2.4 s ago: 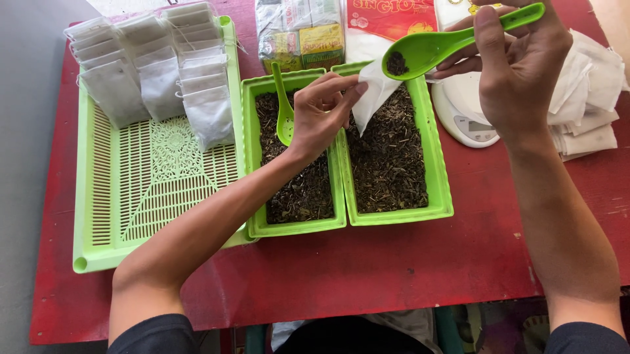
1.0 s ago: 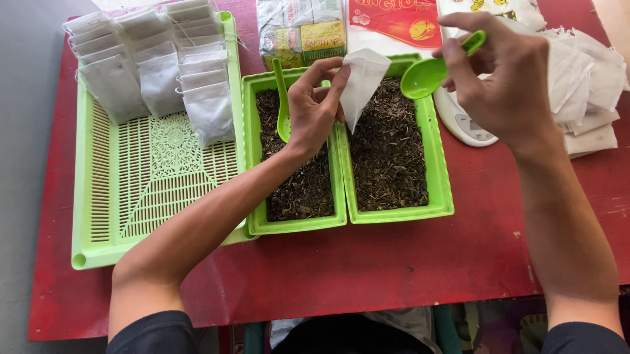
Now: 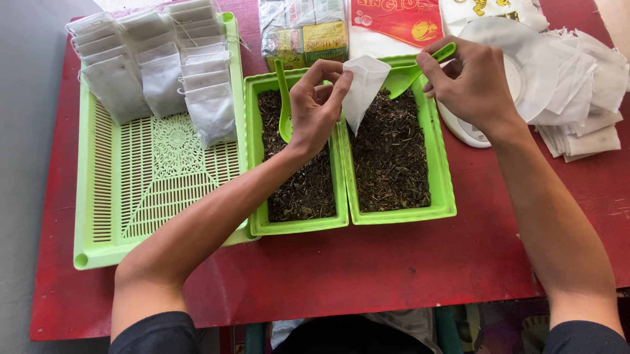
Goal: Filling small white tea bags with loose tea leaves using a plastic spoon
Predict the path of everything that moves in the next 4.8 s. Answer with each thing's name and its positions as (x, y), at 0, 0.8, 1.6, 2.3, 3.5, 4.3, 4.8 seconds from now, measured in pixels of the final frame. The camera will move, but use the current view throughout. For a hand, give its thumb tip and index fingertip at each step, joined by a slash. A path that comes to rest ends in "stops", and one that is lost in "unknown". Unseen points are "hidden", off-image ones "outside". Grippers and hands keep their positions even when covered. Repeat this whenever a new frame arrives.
green plastic spoon: (409, 73) (425, 63) (439, 69) (425, 75) (447, 155) (420, 120) (410, 96)
small white tea bag: (362, 89) (364, 90) (380, 115) (375, 112) (367, 85) stops
left hand: (350, 75)/(347, 78) (355, 78)/(350, 79) (385, 108)/(380, 105) (379, 101)/(376, 97) (354, 75)/(352, 68) stops
right hand: (417, 57)/(421, 64) (442, 37)/(444, 53) (471, 21)/(473, 44) (436, 58)/(445, 65) (422, 136)/(479, 147) (406, 98)/(429, 101) (409, 88)/(417, 80)

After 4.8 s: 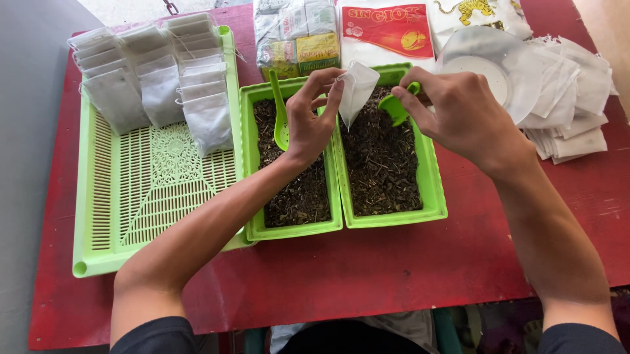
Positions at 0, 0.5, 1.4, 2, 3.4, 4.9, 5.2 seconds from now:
green plastic spoon: (398, 102) (418, 99) (405, 98) (406, 93) (409, 84) (415, 58) (409, 59)
small white tea bag: (356, 91) (358, 91) (358, 94) (359, 93) (360, 94) (367, 107) (365, 108)
left hand: (342, 86)/(342, 75) (342, 86)/(346, 73) (344, 86)/(349, 77) (343, 87)/(349, 78) (348, 86)/(346, 77) (357, 96)/(359, 83) (357, 96)/(359, 82)
right hand: (396, 95)/(405, 87) (423, 72)/(433, 74) (397, 72)/(416, 78) (410, 65)/(413, 69) (420, 63)/(425, 65) (434, 40)/(438, 38) (431, 43)/(438, 41)

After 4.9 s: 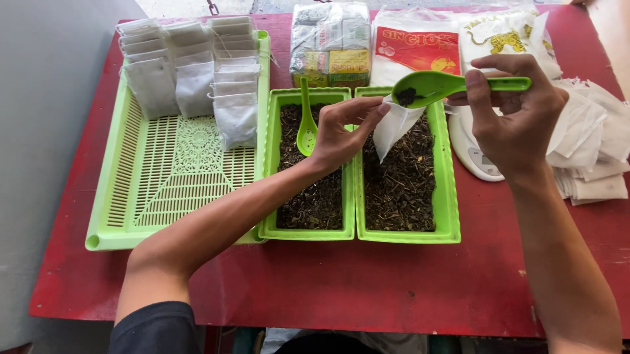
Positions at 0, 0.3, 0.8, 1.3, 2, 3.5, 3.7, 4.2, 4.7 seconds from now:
green plastic spoon: (448, 85) (442, 85) (439, 84) (439, 86) (438, 87) (460, 70) (464, 72) (440, 92) (430, 102)
small white tea bag: (394, 125) (391, 126) (388, 125) (386, 125) (390, 125) (393, 117) (381, 106) stops
left hand: (386, 113)/(389, 101) (386, 113)/(389, 100) (384, 110)/(388, 101) (383, 111)/(385, 100) (385, 112)/(387, 99) (383, 107)/(383, 95) (365, 95)/(367, 88) stops
right hand: (469, 70)/(473, 68) (466, 72)/(472, 71) (468, 73)/(475, 73) (465, 78)/(473, 76) (460, 81)/(466, 80) (482, 69)/(486, 69) (486, 61)/(491, 65) (450, 81)/(456, 82) (438, 90)/(442, 86)

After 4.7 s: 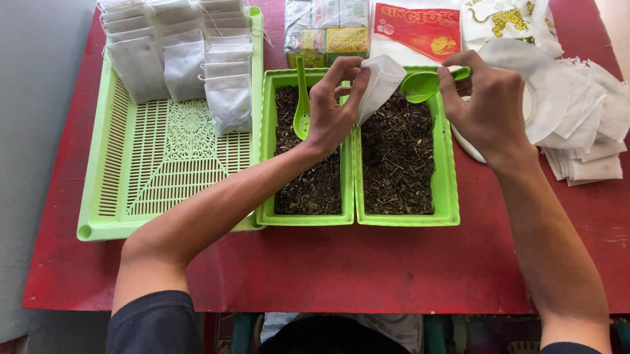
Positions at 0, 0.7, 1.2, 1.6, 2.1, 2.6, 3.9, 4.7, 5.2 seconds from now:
green plastic spoon: (431, 83) (448, 72) (466, 55) (455, 61) (449, 63) (444, 64) (440, 67) stops
small white tea bag: (379, 85) (382, 86) (387, 93) (387, 98) stops
left hand: (367, 75)/(364, 67) (369, 78)/(369, 68) (377, 82)/(378, 77) (380, 87)/(381, 78) stops
right hand: (440, 70)/(444, 65) (469, 49)/(473, 52) (508, 29)/(511, 30) (485, 39)/(487, 45) (471, 48)/(478, 50) (468, 55)/(474, 55) stops

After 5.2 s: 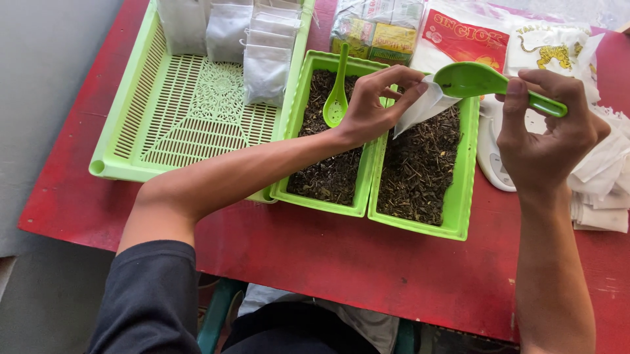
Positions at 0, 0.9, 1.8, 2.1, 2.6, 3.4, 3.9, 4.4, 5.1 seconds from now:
green plastic spoon: (489, 82) (489, 81) (498, 85) (490, 90) (485, 93) (476, 96) (476, 100) (492, 93) (520, 75)
left hand: (423, 91)/(427, 81) (423, 91)/(426, 83) (417, 84)/(416, 77) (419, 85)/(419, 80) (420, 87)/(420, 84) (420, 81)/(421, 77) (421, 82)/(422, 76) (423, 78)/(426, 73) (428, 88)/(429, 83)
right hand: (519, 77)/(525, 77) (510, 88)/(515, 85) (517, 72)/(521, 78) (504, 78)/(510, 80) (499, 81)/(506, 82) (490, 88)/(492, 85) (488, 89)/(488, 83) (505, 80)/(505, 75) (557, 59)/(556, 59)

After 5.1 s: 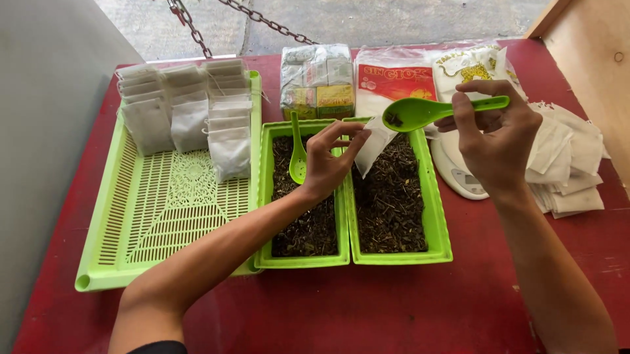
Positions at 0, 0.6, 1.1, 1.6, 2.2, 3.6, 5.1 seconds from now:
green plastic spoon: (433, 110) (425, 116) (422, 114) (434, 112) (425, 144) (428, 127) (431, 114)
right hand: (455, 93)/(455, 92) (443, 106)/(447, 104) (439, 112)/(444, 110) (451, 100)/(457, 97) (437, 122)/(438, 117) (439, 108)/(440, 107) (452, 102)/(456, 100)

